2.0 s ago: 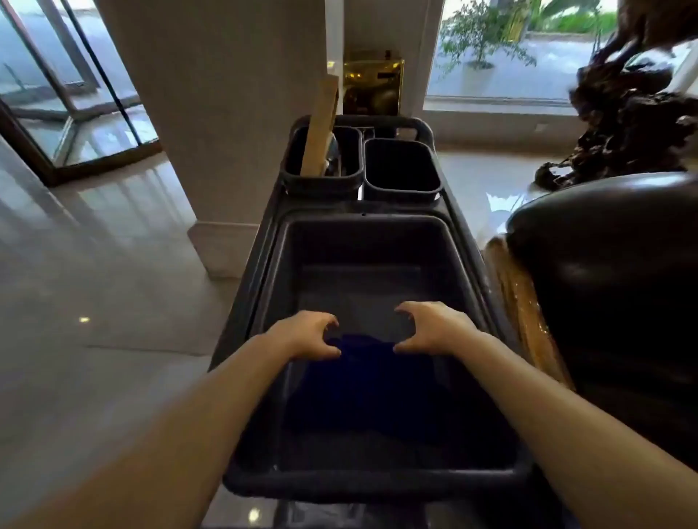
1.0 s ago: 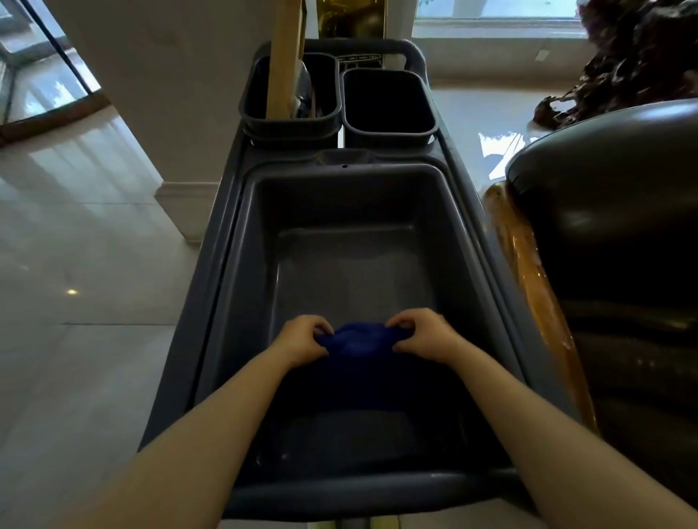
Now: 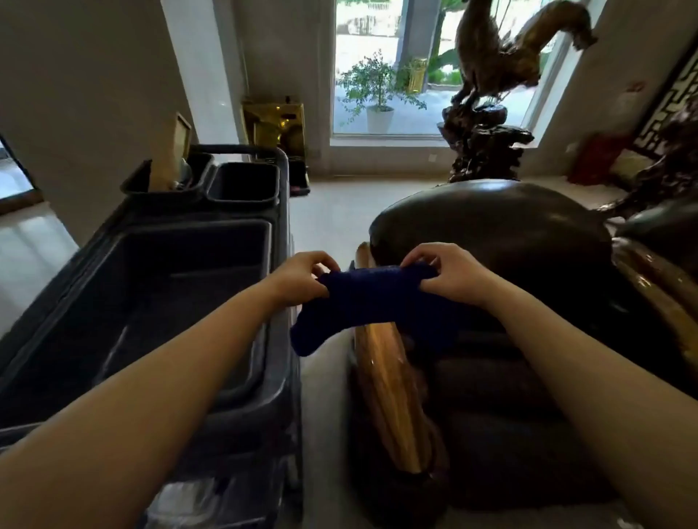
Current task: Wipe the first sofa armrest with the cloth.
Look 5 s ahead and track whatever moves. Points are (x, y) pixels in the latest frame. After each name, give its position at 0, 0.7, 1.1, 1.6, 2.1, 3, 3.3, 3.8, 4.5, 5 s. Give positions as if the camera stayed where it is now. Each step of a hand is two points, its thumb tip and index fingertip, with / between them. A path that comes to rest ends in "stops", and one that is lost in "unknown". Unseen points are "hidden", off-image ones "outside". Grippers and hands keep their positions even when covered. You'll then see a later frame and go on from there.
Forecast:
blue cloth: (376, 298) (416, 401) (405, 391) (398, 378) (384, 330) (375, 286) (373, 270) (371, 272) (377, 290) (406, 264)
left hand: (324, 293)/(339, 276) (382, 409)/(391, 397) (375, 386)/(383, 375) (393, 389)/(383, 368) (381, 338)/(372, 320) (373, 300)/(370, 280) (372, 281)/(368, 264) (371, 280)/(366, 262) (371, 296)/(375, 290) (393, 267)/(401, 259)
right hand: (420, 285)/(401, 267) (440, 402)/(430, 385) (423, 384)/(416, 369) (398, 381)/(408, 360) (383, 334)/(391, 315) (375, 294)/(377, 277) (373, 275)/(374, 260) (372, 276)/(371, 262) (380, 294)/(377, 291) (411, 267)/(406, 259)

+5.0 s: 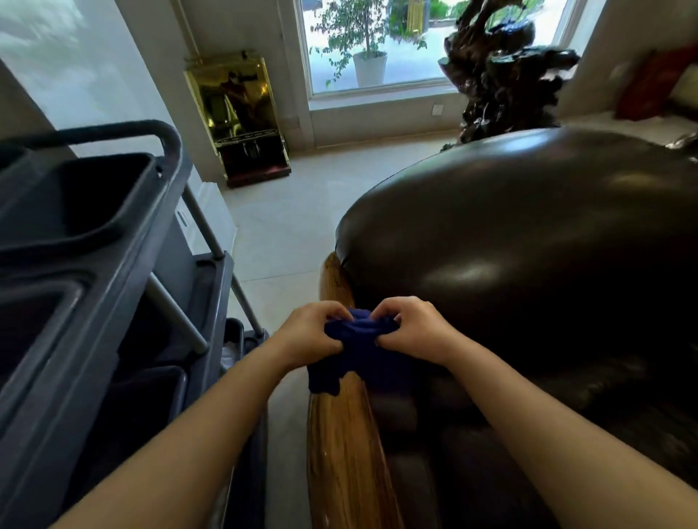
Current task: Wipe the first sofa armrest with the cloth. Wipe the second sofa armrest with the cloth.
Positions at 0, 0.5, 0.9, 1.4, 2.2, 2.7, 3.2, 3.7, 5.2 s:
blue cloth: (360, 346) outside hidden outside outside outside outside outside outside
left hand: (340, 343)/(356, 323) outside unknown
right hand: (378, 340)/(366, 322) outside unknown

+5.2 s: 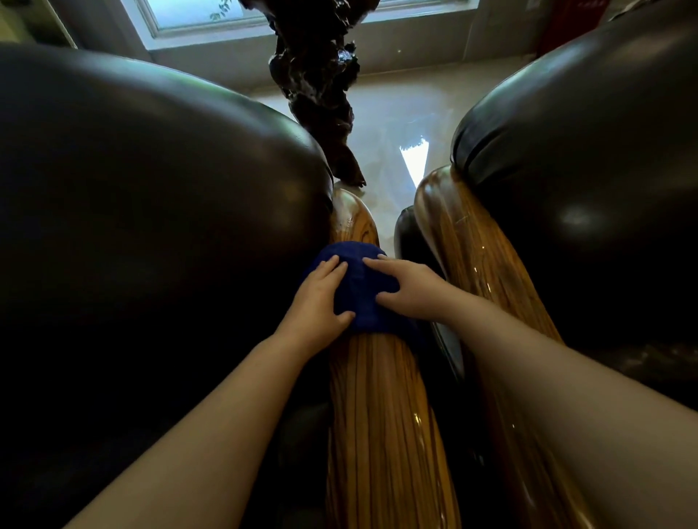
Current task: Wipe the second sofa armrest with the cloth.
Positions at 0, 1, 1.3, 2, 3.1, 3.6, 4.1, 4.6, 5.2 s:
blue cloth: (361, 289) (450, 335) hidden hidden outside (558, 379) (523, 298) (480, 255) (490, 255)
left hand: (353, 308)/(341, 252) (383, 327)/(387, 294) unknown
right hand: (372, 296)/(364, 254) (512, 286)/(494, 271) unknown

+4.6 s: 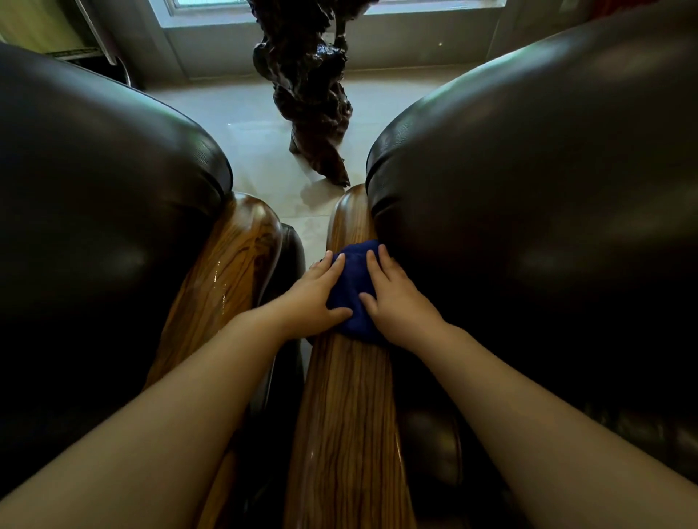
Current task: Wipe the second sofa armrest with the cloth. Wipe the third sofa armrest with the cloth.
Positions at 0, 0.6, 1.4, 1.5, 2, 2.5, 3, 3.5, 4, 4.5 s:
blue cloth: (352, 289) (357, 292) (356, 445) (363, 486) hidden hidden hidden hidden hidden outside
left hand: (352, 310)/(342, 248) (350, 307)/(352, 253) (328, 415)/(355, 390) (326, 449)/(359, 414) unknown
right hand: (358, 291)/(370, 246) (361, 307)/(363, 258) (381, 413)/(370, 397) (406, 446)/(396, 424) unknown

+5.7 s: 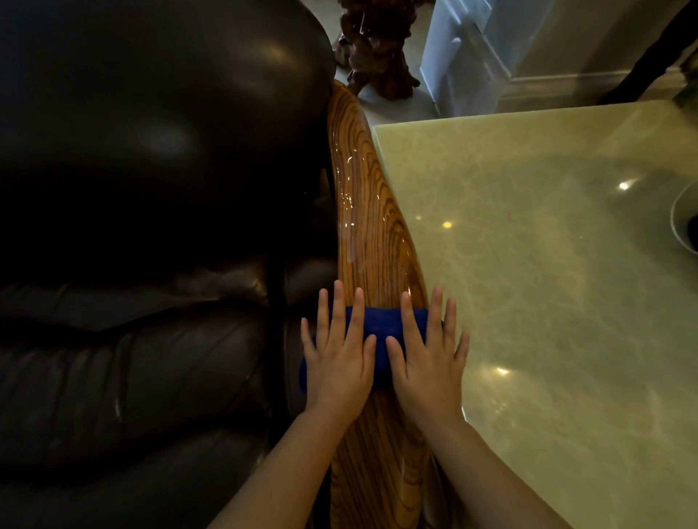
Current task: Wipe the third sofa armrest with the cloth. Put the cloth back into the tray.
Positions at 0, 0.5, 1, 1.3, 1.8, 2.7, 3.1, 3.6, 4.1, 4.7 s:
blue cloth: (380, 344) (374, 332) (367, 232) (363, 197) (356, 177) (353, 152) (355, 162) (364, 210) hidden hidden
left hand: (369, 335)/(351, 291) (361, 320)/(332, 280) (355, 211)/(328, 179) (353, 212)/(335, 169) (359, 195)/(351, 152) (351, 171)/(354, 128) (345, 178)/(356, 145) (341, 202)/(355, 188) unknown
right hand: (393, 337)/(414, 293) (388, 301)/(420, 261) (375, 198)/(397, 163) (379, 196)/(395, 152) (366, 177)/(366, 145) (359, 152)/(360, 125) (364, 170)/(364, 147) (390, 184)/(373, 176) unknown

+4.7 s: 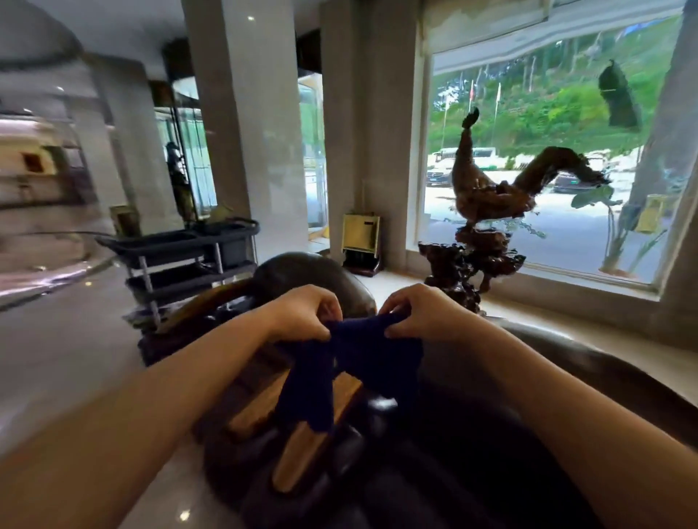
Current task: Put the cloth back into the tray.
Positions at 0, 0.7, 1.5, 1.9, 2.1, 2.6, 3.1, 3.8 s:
blue cloth: (351, 354) (142, 302) (63, 255) (59, 244) (61, 234) (84, 215) (122, 216) (152, 232)
left hand: (328, 336)/(343, 327) (123, 294)/(129, 285) (48, 247)/(51, 241) (49, 240)/(51, 234) (51, 228)/(56, 226) (76, 209)/(79, 207) (119, 214)/(119, 211) (150, 229)/(152, 229)
right hand: (385, 333)/(377, 320) (159, 280)/(156, 273) (77, 242)/(74, 239) (72, 234)/(68, 230) (73, 224)/(70, 222) (91, 206)/(91, 205) (128, 211)/(130, 210) (157, 230)/(159, 229)

